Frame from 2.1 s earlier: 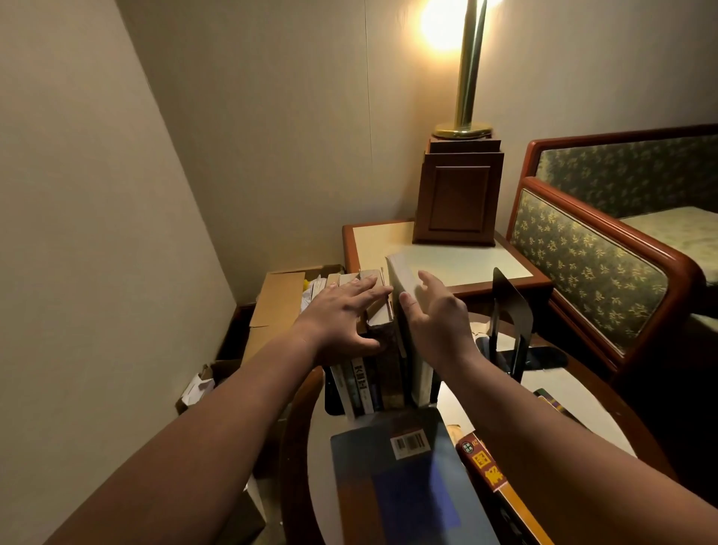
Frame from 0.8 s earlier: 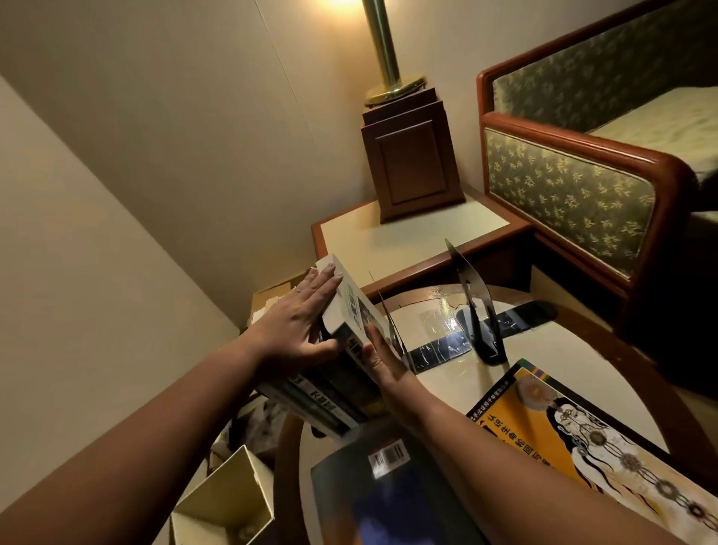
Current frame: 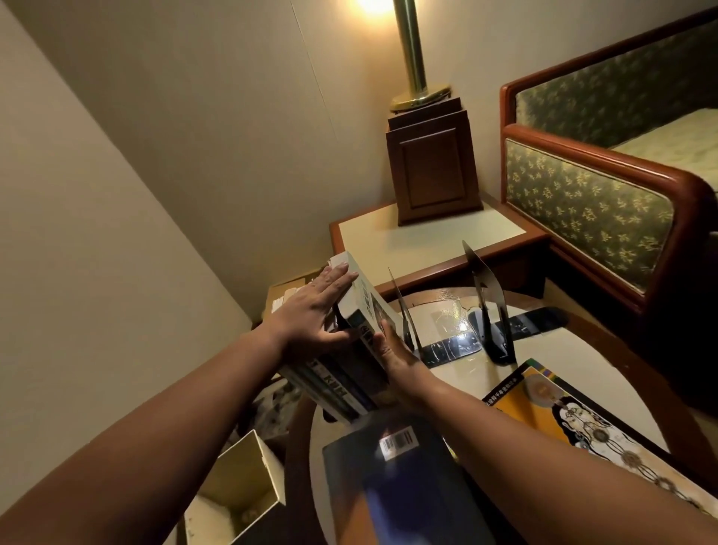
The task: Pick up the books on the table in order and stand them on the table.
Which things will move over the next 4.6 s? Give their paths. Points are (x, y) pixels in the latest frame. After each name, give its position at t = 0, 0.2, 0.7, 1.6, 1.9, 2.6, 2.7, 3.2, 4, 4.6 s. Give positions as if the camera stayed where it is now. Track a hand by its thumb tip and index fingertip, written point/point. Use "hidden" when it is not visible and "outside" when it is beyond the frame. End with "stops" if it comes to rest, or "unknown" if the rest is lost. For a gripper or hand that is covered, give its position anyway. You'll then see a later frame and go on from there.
white and blue paperback: (366, 316) (368, 317) (368, 315) (372, 323) (373, 328) (381, 344) stops
orange illustrated book with a black spine: (578, 436) (578, 436) (578, 436) (578, 436) (578, 436) (602, 484) (609, 479) (608, 467) (526, 400) (472, 333)
left hand: (359, 329)/(356, 267) (360, 330)/(353, 266) (366, 331)/(350, 265) (371, 325)/(360, 264) stops
right hand: (371, 331)/(380, 309) (378, 332)/(385, 314) (379, 324)/(379, 316) (379, 325)/(380, 326) (395, 362)/(385, 368) (512, 534)/(479, 431) outside/(464, 423) (501, 506)/(462, 433) (504, 389)/(488, 354) (461, 278)/(470, 245)

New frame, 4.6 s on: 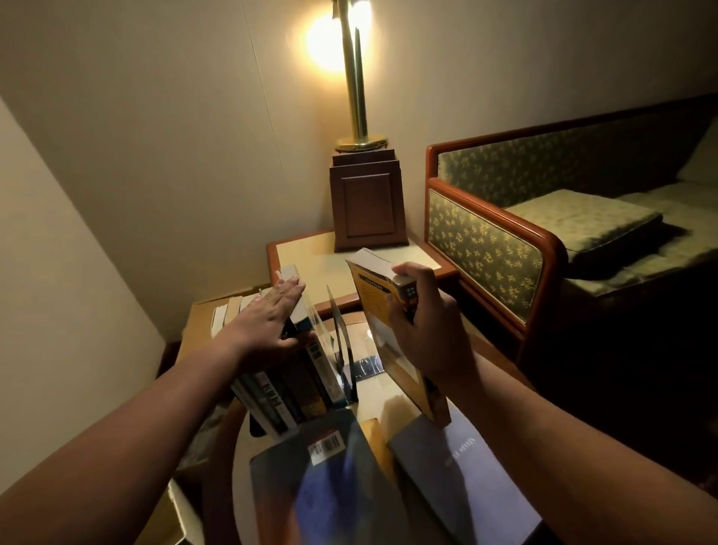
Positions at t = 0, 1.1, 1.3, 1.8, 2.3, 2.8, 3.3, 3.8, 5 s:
orange illustrated book with a black spine: (395, 337) (349, 321) (347, 324) (353, 336) (350, 344) (354, 350) stops
lavender-blue book: (466, 472) (466, 472) (466, 472) (466, 472) (466, 472) (466, 472) (467, 458) (490, 447) (486, 462)
left hand: (313, 334)/(304, 277) (309, 331)/(306, 278) (307, 333)/(309, 283) (358, 291)/(361, 260) (359, 299)/(364, 276) (359, 299)/(362, 269) (360, 298)/(362, 271) (364, 298)/(364, 273) (362, 298)/(362, 279)
right hand: (388, 290)/(397, 266) (375, 299)/(352, 303) (365, 313)/(342, 316) (356, 316)/(337, 317) (355, 318)/(340, 317) (383, 397)/(380, 373) (431, 510)/(401, 433) (441, 503)/(405, 437) (422, 483)/(411, 435)

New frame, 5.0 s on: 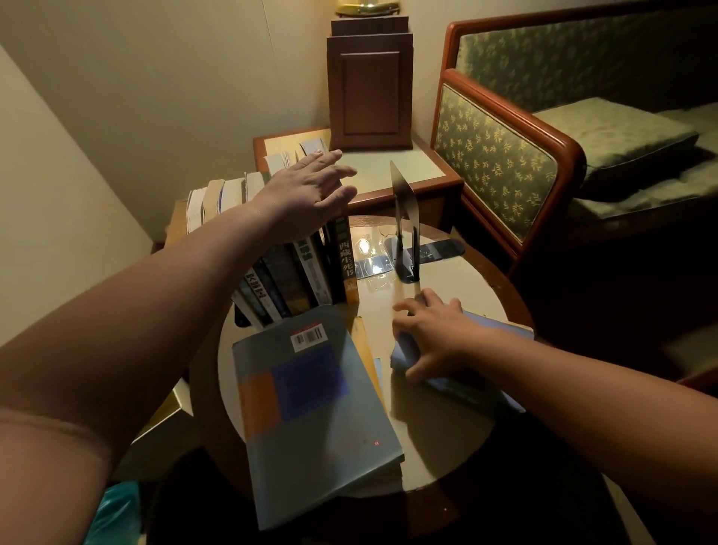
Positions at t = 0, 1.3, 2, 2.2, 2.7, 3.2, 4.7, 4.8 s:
lavender-blue book: (466, 357) (424, 323) (443, 318) (449, 321) (401, 291) (379, 247) (361, 245) (360, 246)
left hand: (354, 186)/(355, 167) (353, 188)/(355, 170) (352, 187)/(354, 170) (352, 187)/(354, 170) (352, 186)/(355, 169) (354, 183)/(356, 165) (366, 213)/(379, 195) (365, 212)/(380, 196)
right hand: (400, 374)/(394, 333) (406, 339)/(386, 283) (428, 335)/(424, 263) (437, 327)/(430, 259) (403, 280)/(403, 229) (366, 223)/(372, 192) (378, 213)/(361, 208) (379, 215)/(362, 209)

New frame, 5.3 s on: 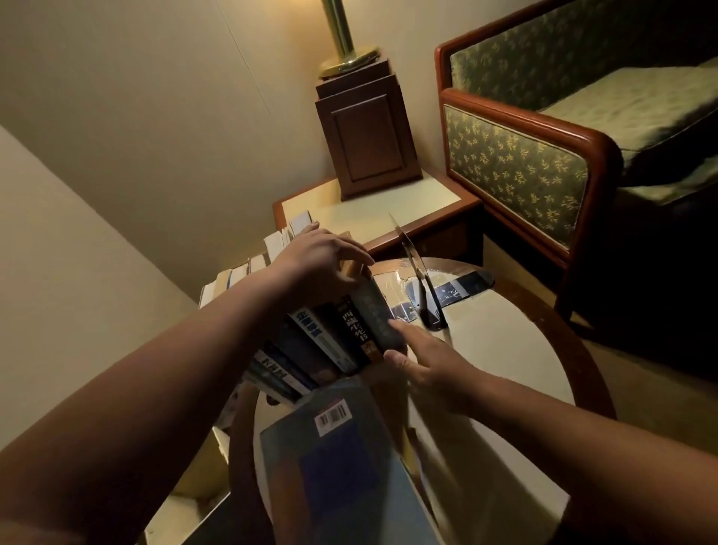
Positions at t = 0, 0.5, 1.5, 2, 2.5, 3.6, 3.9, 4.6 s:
thick gray-blue book with purple and orange squares: (342, 478) (359, 495) (465, 432) (490, 418) (481, 419) (549, 385) (551, 380) (502, 363)
right hand: (385, 349)/(384, 321) (345, 524)/(349, 430) (488, 427)/(477, 368) (512, 411)/(499, 358) (398, 429)/(402, 366) (468, 452)/(440, 405) (470, 440)/(434, 384) (485, 345)/(502, 287)

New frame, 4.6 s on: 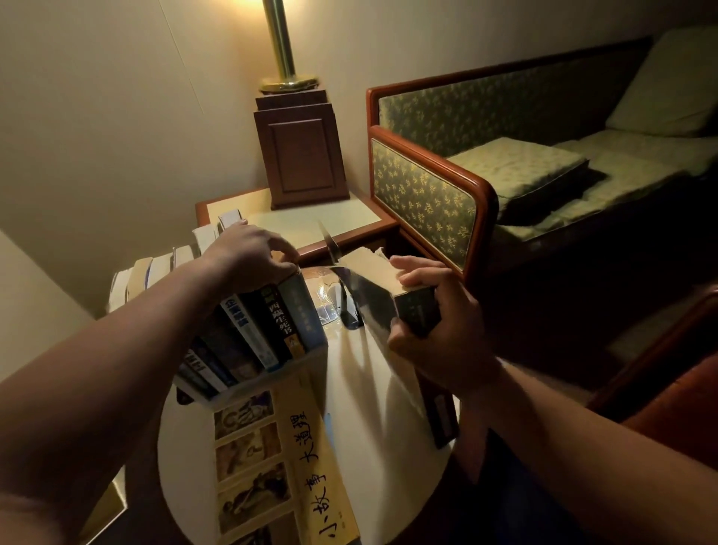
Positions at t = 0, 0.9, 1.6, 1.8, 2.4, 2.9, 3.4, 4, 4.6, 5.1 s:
thick gray-blue book with purple and orange squares: (404, 343) (363, 365) (355, 341) (356, 328) (324, 299) (324, 295) (325, 291) (322, 282) (317, 284) (314, 281)
left hand: (300, 259)/(300, 254) (299, 258)/(299, 253) (296, 259)/(298, 253) (297, 259)/(297, 250) (294, 244)/(291, 249) (295, 258)/(296, 249) (295, 266)/(288, 208) (304, 267)/(296, 214) (295, 246)/(294, 218) (294, 239)/(303, 214)
right hand: (389, 317)/(404, 273) (359, 347)/(363, 271) (354, 307)/(339, 264) (355, 284)/(340, 252) (312, 276)/(304, 247) (294, 286)/(328, 232) (314, 306)/(322, 283) (326, 262)/(306, 261) (321, 263)/(296, 285) (313, 265)/(302, 271)

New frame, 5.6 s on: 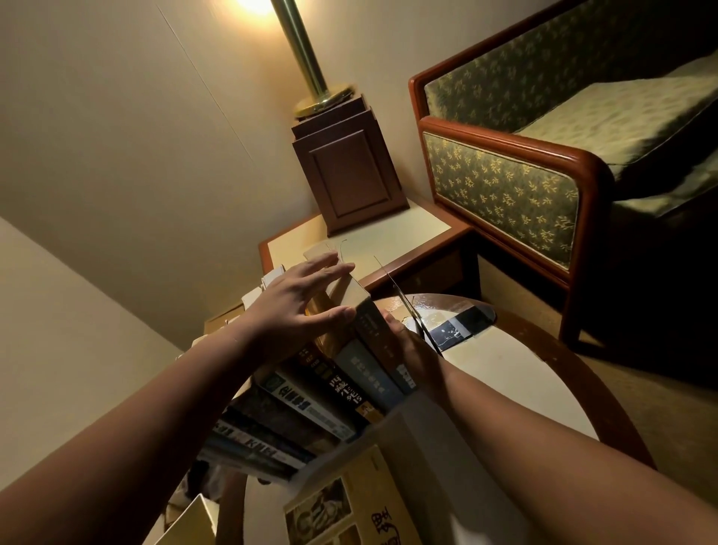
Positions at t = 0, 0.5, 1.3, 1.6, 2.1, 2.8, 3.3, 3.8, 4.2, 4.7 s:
yellow book with four pictures and Chinese calligraphy: (350, 508) (350, 508) outside (503, 519) (565, 471) (580, 452) (504, 388) (454, 384) (450, 390) (472, 387)
right hand: (387, 318)/(373, 321) (408, 394)/(402, 366) outside/(353, 485) (452, 540)/(426, 445) (494, 460)/(474, 423) (461, 431)/(451, 392) (456, 384)/(438, 355) (455, 332)/(457, 290) (450, 345)/(450, 316) (465, 351)/(403, 292)

